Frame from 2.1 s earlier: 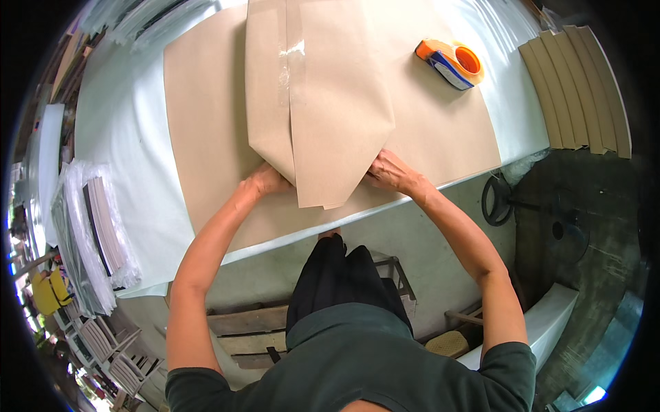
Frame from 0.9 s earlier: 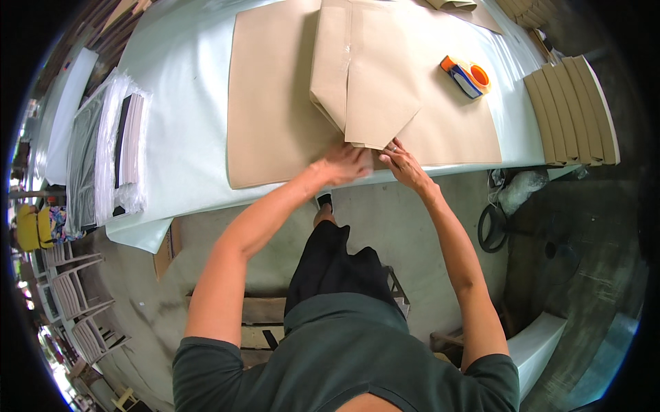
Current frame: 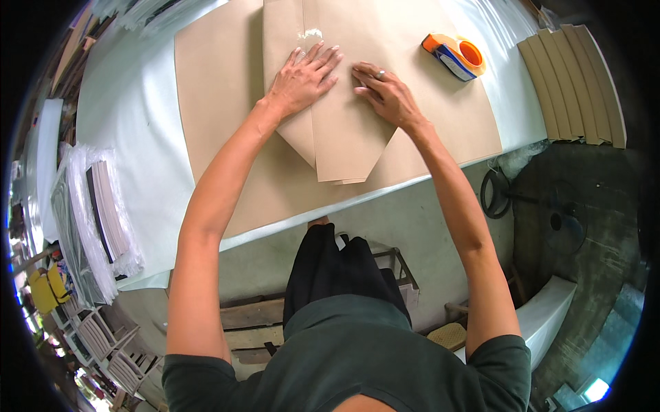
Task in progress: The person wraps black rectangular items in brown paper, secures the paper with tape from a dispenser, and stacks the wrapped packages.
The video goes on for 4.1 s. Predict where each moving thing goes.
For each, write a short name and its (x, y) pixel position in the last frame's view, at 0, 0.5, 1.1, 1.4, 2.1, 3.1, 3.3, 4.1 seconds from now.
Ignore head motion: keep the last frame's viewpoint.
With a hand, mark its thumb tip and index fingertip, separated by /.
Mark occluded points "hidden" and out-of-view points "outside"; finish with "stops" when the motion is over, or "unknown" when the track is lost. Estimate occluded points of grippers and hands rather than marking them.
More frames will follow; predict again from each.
left hand: (334, 80)/(341, 55) (335, 115)/(346, 86) (307, 121)/(324, 82) (324, 118)/(348, 79) unknown
right hand: (355, 90)/(356, 72) (345, 123)/(349, 77) (364, 116)/(357, 78) (369, 113)/(364, 78) (385, 151)/(373, 126) (267, 152)/(293, 134) (268, 157)/(294, 138) (349, 158)/(348, 152)

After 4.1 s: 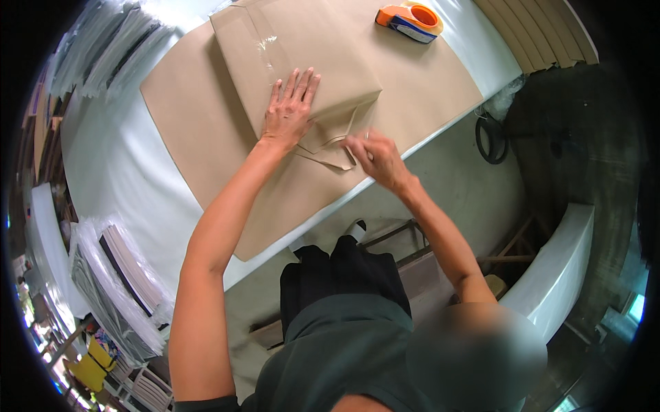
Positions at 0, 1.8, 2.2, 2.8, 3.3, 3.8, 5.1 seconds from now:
brown paper-wrapped package: (297, 64) (300, 64) (290, 55) (295, 46) (295, 54) (297, 68) (285, 44)
orange tape dispenser: (411, 22) (411, 22) (411, 22) (411, 22) (417, 19) (346, 28) (376, 36)
left hand: (309, 119)/(317, 75) (297, 135)/(307, 88) (308, 132)/(308, 91) (306, 92)/(281, 75) (311, 101)/(287, 139) (298, 109)/(285, 140) (293, 95)/(284, 135)
right hand: (347, 149)/(344, 144) (343, 115)/(336, 113) (338, 105)/(339, 105) (318, 89)/(330, 73) (375, 40)/(383, 24) (368, 39)/(313, 20) (369, 68)/(345, 53)

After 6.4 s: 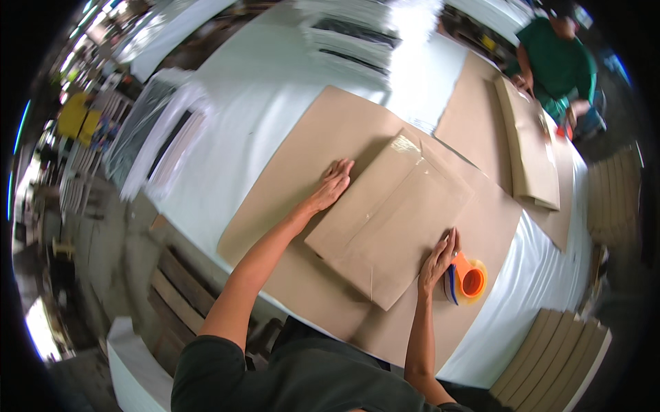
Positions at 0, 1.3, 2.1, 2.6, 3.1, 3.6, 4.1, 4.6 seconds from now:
brown paper-wrapped package: (390, 218) (423, 163) (454, 399) outside (584, 382) hidden hidden hidden
left hand: (349, 179)/(350, 160) (299, 134)/(317, 120) (392, 235)/(399, 225) (590, 375)/(590, 364) (599, 369)/(605, 342) (415, 339)/(425, 322) (393, 332)/(399, 313) (257, 331)/(241, 317)
right hand: (443, 242)/(452, 230) (430, 241)/(464, 214) (456, 310)/(445, 292) unknown

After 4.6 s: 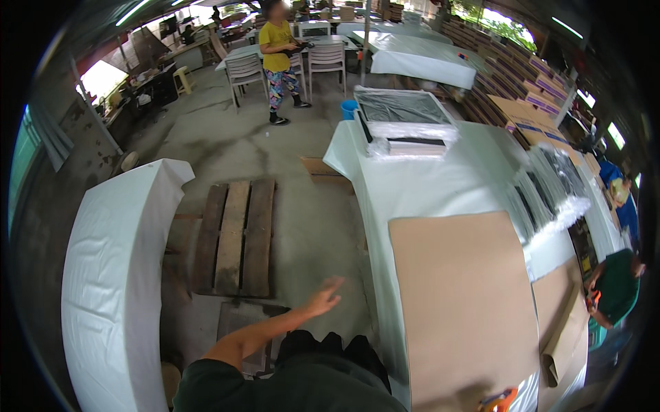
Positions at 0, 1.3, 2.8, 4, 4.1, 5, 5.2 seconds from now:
stack of black items in plastic sleeves: (403, 111) (399, 110) (400, 112) (421, 186) (421, 188) (411, 193) (425, 202)
left hand: (339, 299)/(341, 278) (360, 130)/(368, 135) (364, 116)/(373, 123) (365, 141)/(371, 162) (368, 144)/(373, 166) (383, 162)/(395, 166) (390, 174)/(399, 178)
right hand: (494, 398)/(499, 401) (412, 168)/(407, 173) (413, 141)/(391, 152) (452, 185)/(452, 203) (454, 188)/(454, 206) (457, 211)/(450, 225) (467, 234)/(461, 250)

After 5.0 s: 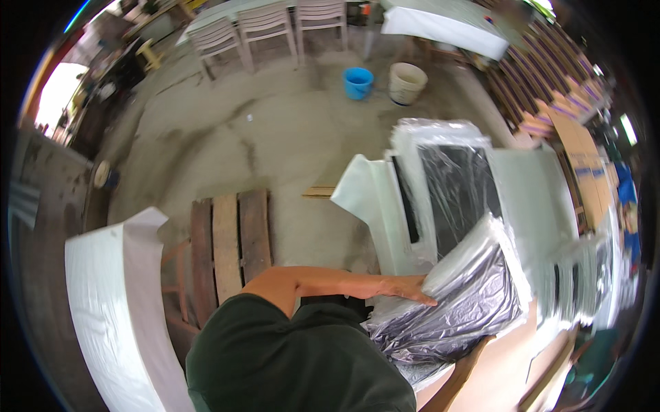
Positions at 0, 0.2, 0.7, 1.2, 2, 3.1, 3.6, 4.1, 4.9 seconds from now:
stack of black items in plastic sleeves: (454, 307) (467, 331) (507, 404) outside (501, 408) (492, 407) (494, 405) (493, 403) (489, 392)
left hand: (435, 308)/(444, 282) (441, 328)/(447, 303) (467, 395)/(483, 378) (476, 404)/(491, 382) (491, 391)/(487, 386) (470, 378)/(472, 376) (467, 379)/(471, 377) (468, 383)/(475, 377) (526, 367)/(520, 368)
right hand: (495, 337)/(483, 328) (495, 368)/(484, 362) outside outside outside outside outside outside (508, 404)/(494, 400)

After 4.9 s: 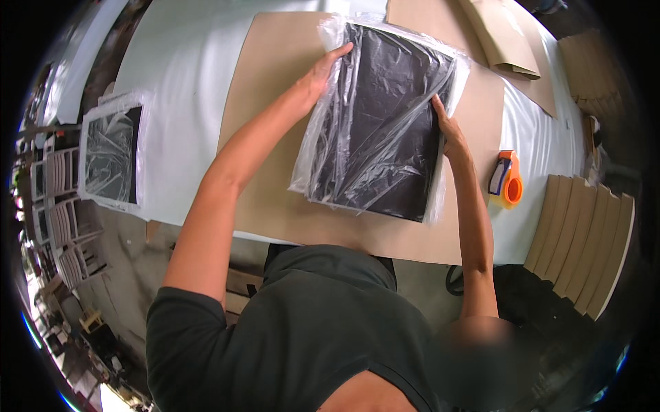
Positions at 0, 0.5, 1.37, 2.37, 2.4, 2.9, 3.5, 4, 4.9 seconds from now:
orange tape dispenser: (505, 180) (505, 180) (505, 180) (520, 184) (519, 182) (524, 192) stops
stack of black items in plastic sleeves: (379, 122) (389, 134) (388, 120) (386, 119) stops
brown paper sheet: (356, 139) (356, 139) (356, 139) (369, 131) (363, 130) (365, 130) (361, 127) (358, 129) (322, 135)
left hand: (353, 47)/(361, 56) (362, 56)/(368, 60) (345, 127)/(346, 120) (224, 159)/(210, 138) (224, 161)/(212, 139) (221, 159)/(212, 146) (221, 155)/(206, 138) (322, 134)/(310, 114) (342, 142)/(327, 114)
right hand: (435, 95)/(428, 110) (440, 96)/(436, 112) (442, 110)/(446, 120) (506, 186)/(520, 179) (508, 187)/(522, 180) (479, 186)/(490, 188) (485, 180)/(490, 182) (496, 183)/(497, 181) (437, 147)/(442, 135)

